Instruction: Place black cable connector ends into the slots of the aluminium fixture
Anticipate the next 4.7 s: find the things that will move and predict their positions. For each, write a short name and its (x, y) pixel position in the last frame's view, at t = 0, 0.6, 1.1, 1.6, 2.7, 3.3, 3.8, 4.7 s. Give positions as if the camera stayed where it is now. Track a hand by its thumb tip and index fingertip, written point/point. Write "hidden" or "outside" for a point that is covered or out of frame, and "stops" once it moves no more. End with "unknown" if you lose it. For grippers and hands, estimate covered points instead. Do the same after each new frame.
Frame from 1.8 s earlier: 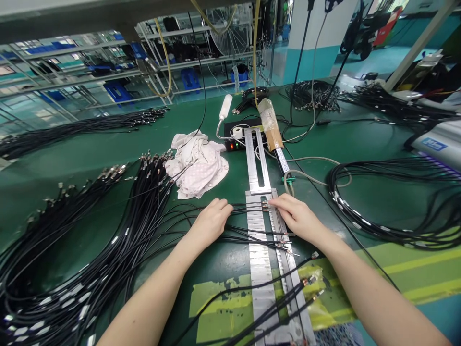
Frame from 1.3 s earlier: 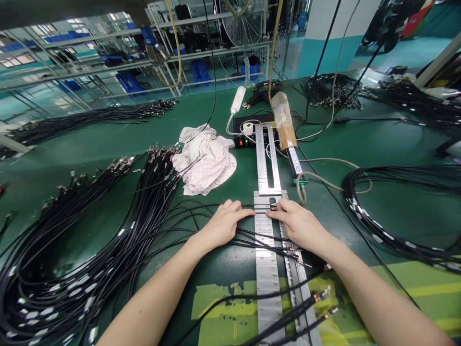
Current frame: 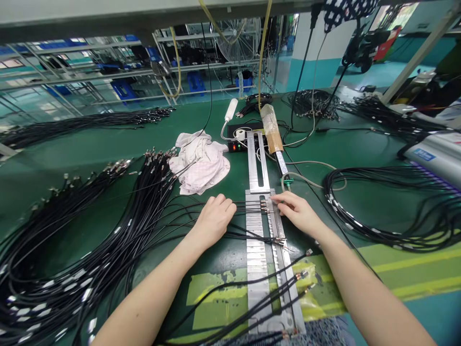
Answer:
black cable with metal connector: (223, 210) (223, 209) (224, 212) (225, 212) (236, 208) (236, 208) (236, 208) hidden
black cable with metal connector: hidden hidden (237, 229) (237, 229) (233, 227) (224, 214) (225, 213) (229, 216)
left hand: (221, 212)/(228, 216) (219, 213)/(226, 218) (236, 215)/(233, 219) (235, 212)/(234, 218) (246, 229)/(245, 229) (221, 217)/(228, 219) (220, 217)/(227, 220) (235, 221)/(246, 215)
right hand: (279, 204)/(270, 200) (276, 208)/(265, 204) (278, 215)/(267, 214) (278, 211)/(263, 207) (274, 209)/(259, 208) (279, 204)/(267, 201) (277, 213)/(266, 211) (268, 220)/(261, 218)

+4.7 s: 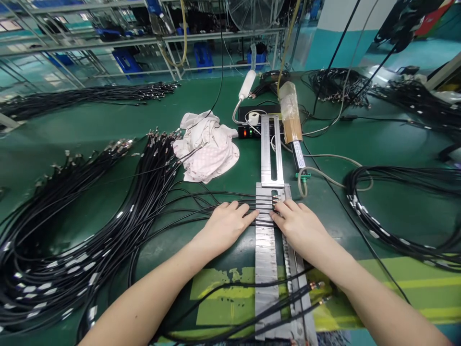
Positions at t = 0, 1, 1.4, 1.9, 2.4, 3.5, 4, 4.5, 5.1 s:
black cable with metal connector: (238, 210) (251, 209) (251, 209) (251, 209) hidden hidden hidden hidden hidden
black cable with metal connector: (252, 220) (236, 218) (239, 215) (240, 216) (243, 212) (255, 224) stops
black cable with metal connector: (251, 226) (251, 226) (251, 226) (251, 226) (251, 226) (241, 222) (243, 218) (244, 221) (242, 225)
left hand: (244, 218)/(257, 212) (244, 210)/(238, 219) (246, 212)/(240, 221) (248, 212)/(242, 221) (246, 218)/(259, 218) (246, 219)/(243, 222) (247, 219)/(244, 224) (249, 225)/(254, 224) (286, 277)/(277, 264)
right hand: (281, 220)/(273, 216) (299, 207)/(283, 203) (301, 213)/(282, 207) (298, 217)/(276, 215) (295, 223)/(273, 220) (300, 211)/(285, 205) (297, 214)/(282, 208) (292, 229)/(269, 225) (307, 217)/(290, 215)

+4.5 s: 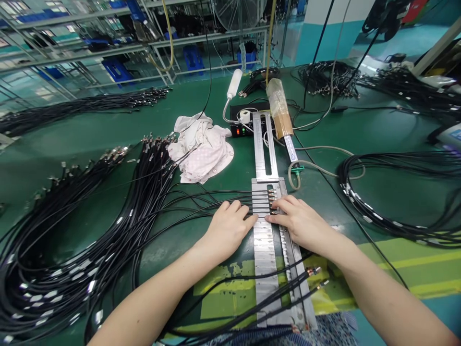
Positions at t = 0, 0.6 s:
left hand: (246, 220)/(251, 219) (284, 266)/(276, 255)
right hand: (288, 221)/(266, 218) (301, 208)/(285, 207)

